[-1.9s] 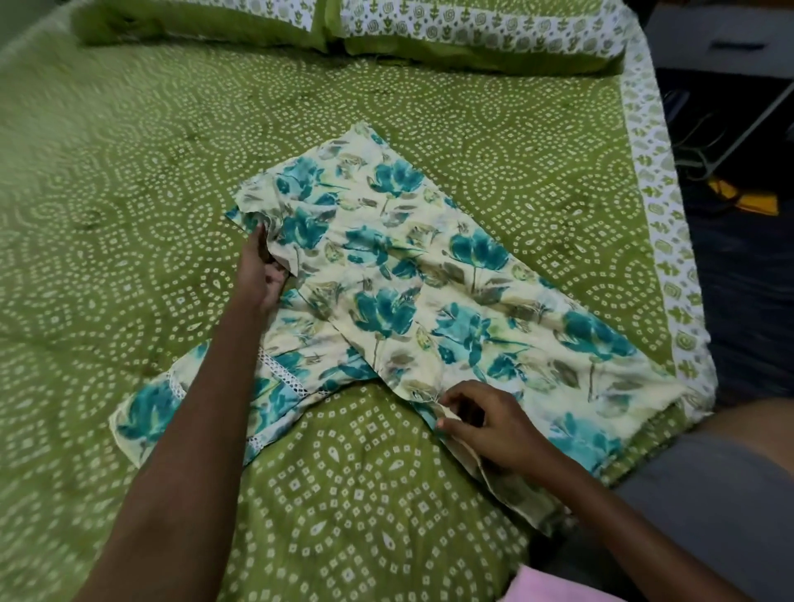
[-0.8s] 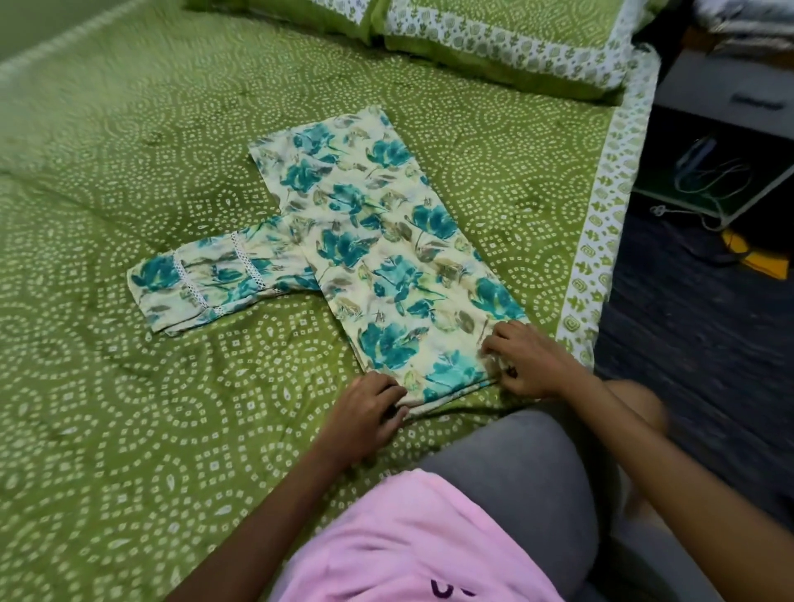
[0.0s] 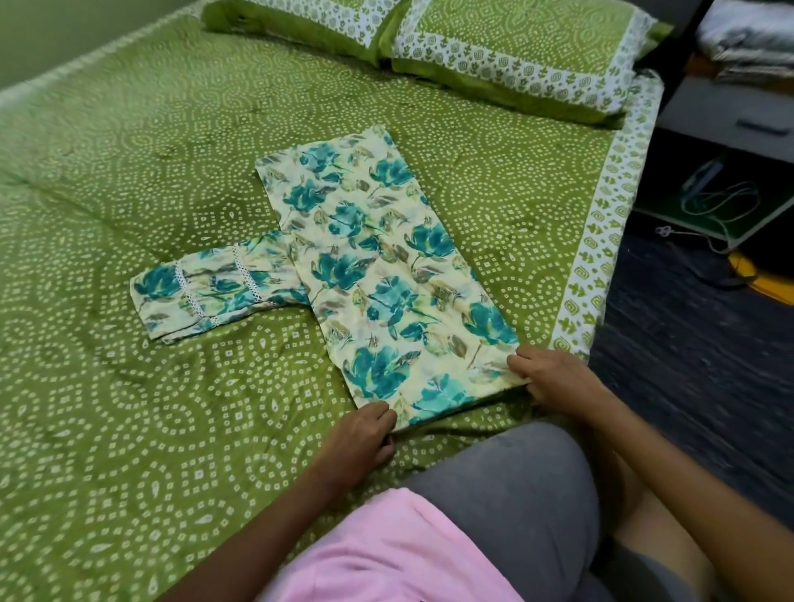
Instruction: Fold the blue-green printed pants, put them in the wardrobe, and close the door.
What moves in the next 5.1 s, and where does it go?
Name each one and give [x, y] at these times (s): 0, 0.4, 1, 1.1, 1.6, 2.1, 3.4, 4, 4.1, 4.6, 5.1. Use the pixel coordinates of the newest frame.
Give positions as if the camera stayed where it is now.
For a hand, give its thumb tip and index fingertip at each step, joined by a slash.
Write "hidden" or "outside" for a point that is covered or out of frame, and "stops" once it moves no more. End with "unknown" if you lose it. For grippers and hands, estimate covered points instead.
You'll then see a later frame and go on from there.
blue-green floral printed garment: [372, 273] [378, 285] [374, 279] [368, 289] [363, 270] [366, 275] [360, 277] [373, 276] [374, 274] [369, 273] [376, 279]
left hand: [391, 447]/[387, 439] [399, 406]/[396, 408] [375, 284]/[345, 259] [357, 257]/[331, 231] [352, 245]/[315, 228] [352, 245]/[314, 227] [201, 262]/[192, 268] [348, 299]/[336, 269] [328, 296]/[331, 265] [333, 226]/[324, 212] [312, 234]/[299, 243]
right hand: [524, 370]/[506, 364] [485, 360]/[482, 368] [394, 270]/[404, 246] [364, 282]/[358, 256] [339, 224]/[329, 200] [362, 194]/[376, 173] [394, 295]/[409, 288] [405, 247]/[404, 256] [407, 261]/[403, 261] [403, 264]/[400, 268] [418, 266]/[428, 261]

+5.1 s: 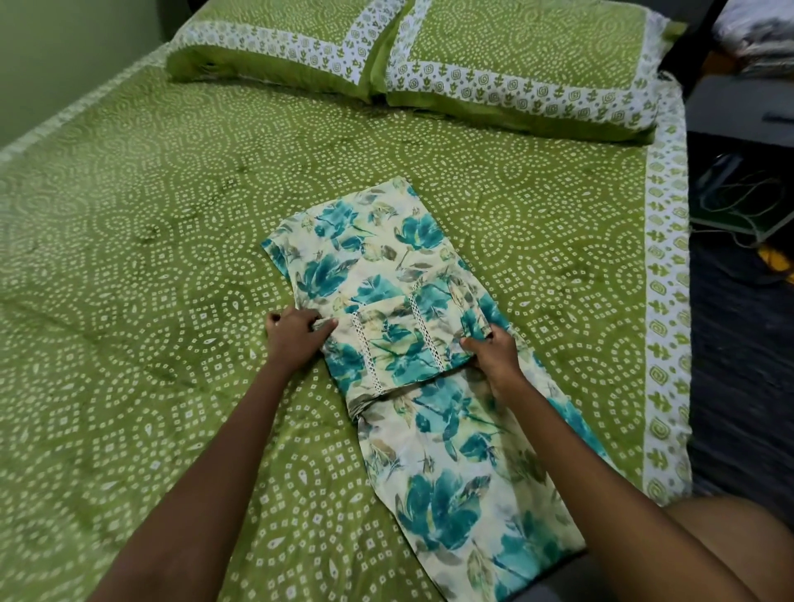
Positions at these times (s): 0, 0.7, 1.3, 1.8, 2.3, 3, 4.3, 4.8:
blue-green floral printed garment: [416, 360] [413, 363] [418, 365] [441, 380] [445, 382] [424, 348] [396, 356] [399, 353]
left hand: [333, 316]/[318, 326] [391, 346]/[383, 314] [427, 408]/[394, 374] outside/[493, 530] [468, 582]/[481, 540] [401, 460]/[414, 467] [352, 432]/[338, 437] [439, 453]/[420, 399]
right hand: [464, 340]/[472, 329] [399, 349]/[402, 313] [458, 343]/[476, 305] [559, 451]/[528, 413] [623, 464]/[581, 451] [554, 400]/[548, 398] [512, 400]/[521, 413] [432, 448]/[433, 395]

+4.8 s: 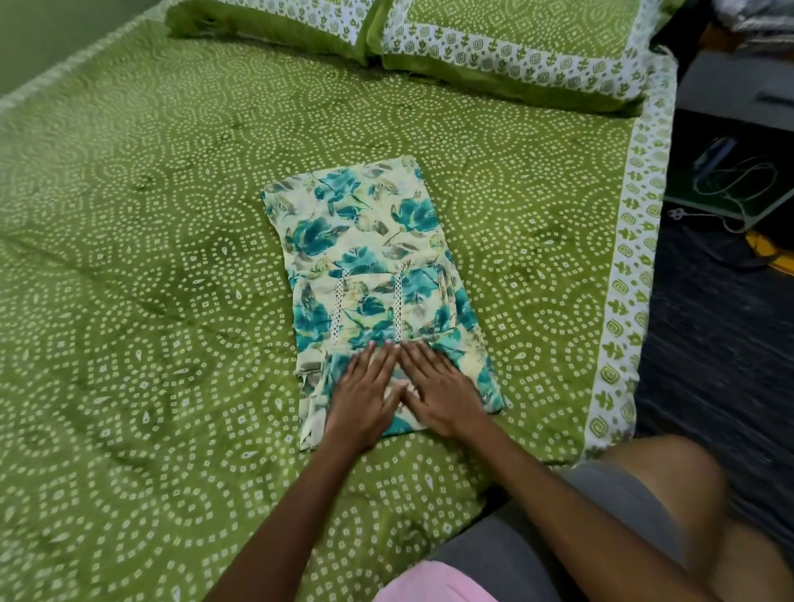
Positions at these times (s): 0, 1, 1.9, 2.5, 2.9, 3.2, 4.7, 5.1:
blue-green floral printed garment: [372, 295] [372, 301] [365, 297] [362, 294] [361, 327] [363, 326] [363, 327] [368, 330]
left hand: [401, 382]/[391, 340] [313, 399]/[338, 349] [298, 329]/[305, 343] [306, 329]/[294, 359] [297, 360]/[268, 361] [367, 367]/[355, 331] [346, 371]/[355, 334] [284, 386]/[307, 346]
right hand: [396, 381]/[403, 338] [487, 385]/[468, 327] [448, 292]/[443, 298] [447, 322]/[452, 325] [453, 356]/[467, 352] [362, 375]/[374, 333] [411, 354]/[404, 322] [450, 361]/[432, 326]

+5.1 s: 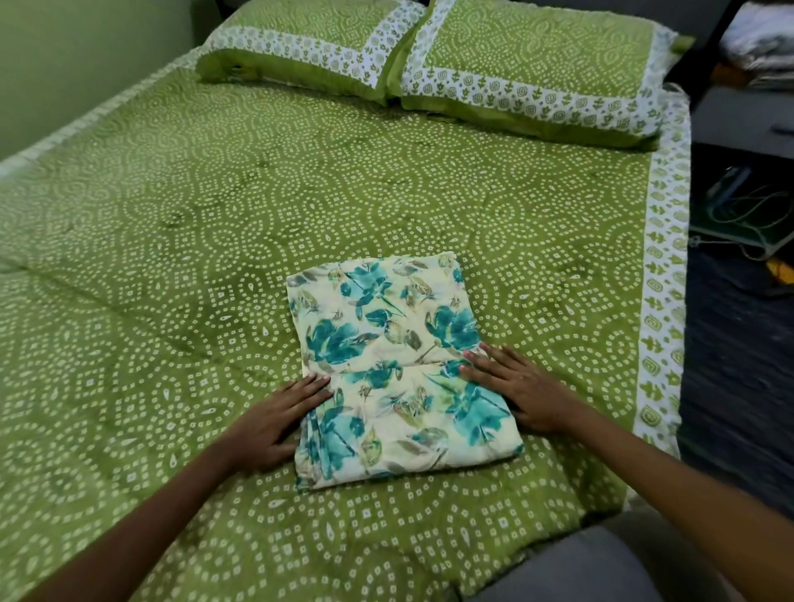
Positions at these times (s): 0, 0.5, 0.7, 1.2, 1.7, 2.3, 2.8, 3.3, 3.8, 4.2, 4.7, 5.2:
blue-green floral printed garment: [397, 369] [398, 371] [399, 366] [400, 361] [399, 359] [404, 360] [455, 347] [671, 305] outside outside outside hidden
left hand: [313, 427]/[335, 385] [301, 383]/[320, 397] [330, 365]/[315, 380] [331, 345]/[311, 344] [402, 337]/[392, 308] [353, 345]/[307, 334] [405, 332]/[408, 330] [617, 275]/[610, 272] outside outside outside unknown
right hand: [481, 401]/[461, 363] [470, 386]/[470, 386] [464, 365]/[473, 370] [475, 346]/[480, 354] [405, 346]/[412, 314] [450, 349]/[497, 335] [499, 345]/[507, 343] [735, 315]/[736, 309] outside unknown

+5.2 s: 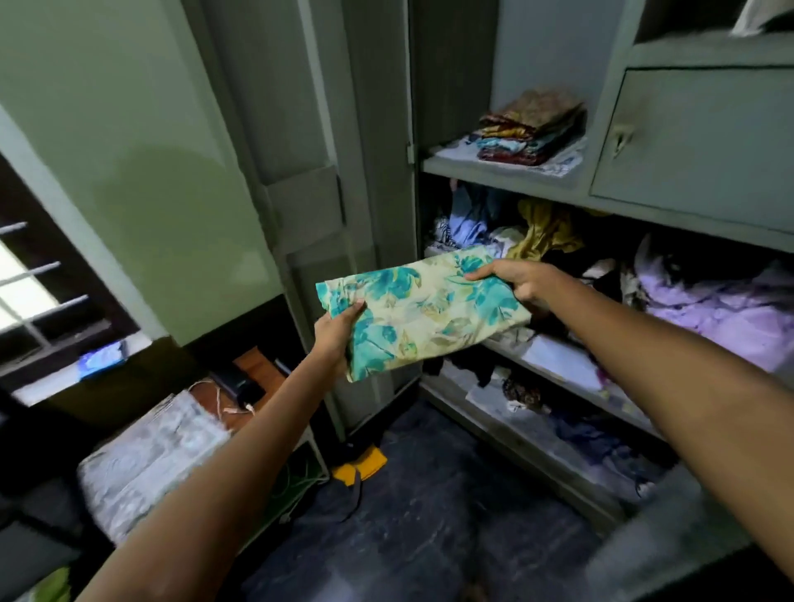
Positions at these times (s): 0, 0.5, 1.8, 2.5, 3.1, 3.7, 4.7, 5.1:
blue-green floral printed garment: [424, 310] [464, 147] [546, 131] [548, 134] [548, 148] [548, 126] [550, 105] [550, 105]
left hand: [365, 310]/[364, 314] [426, 135]/[428, 142] [519, 95]/[522, 106] [550, 111]/[528, 95] [544, 110]/[526, 102] [521, 113]/[516, 104] [374, 199]/[378, 172] [240, 184]/[251, 141]
right hand: [464, 286]/[461, 293] [545, 74]/[510, 87] [561, 97]/[558, 98] [555, 94]/[564, 91] [538, 93]/[551, 87] [524, 115]/[537, 109] [411, 228]/[419, 207] [294, 205]/[282, 170]

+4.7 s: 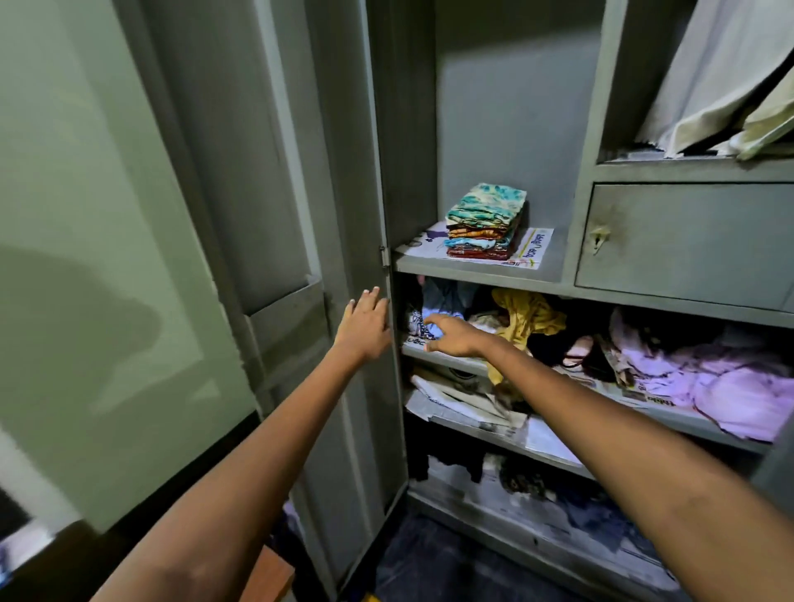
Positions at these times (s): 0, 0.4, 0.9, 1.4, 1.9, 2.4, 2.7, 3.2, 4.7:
mirrored steel wardrobe door: [298, 285] [298, 285] [280, 272] [360, 286] [452, 253] [474, 212] [472, 196] [475, 185] [485, 275]
left hand: [384, 321]/[382, 290] [224, 327]/[238, 274] [232, 322]/[216, 281] [370, 289]/[361, 284] [541, 258]/[527, 247] [582, 212]/[595, 168] [590, 204]/[597, 165] [580, 190]/[568, 163] outside
right hand: [425, 345]/[424, 320] [290, 340]/[269, 299] [255, 358]/[256, 324] [368, 349]/[387, 314] [528, 299]/[524, 275] [563, 274]/[561, 270] [567, 267]/[565, 266] [572, 262]/[571, 258] outside

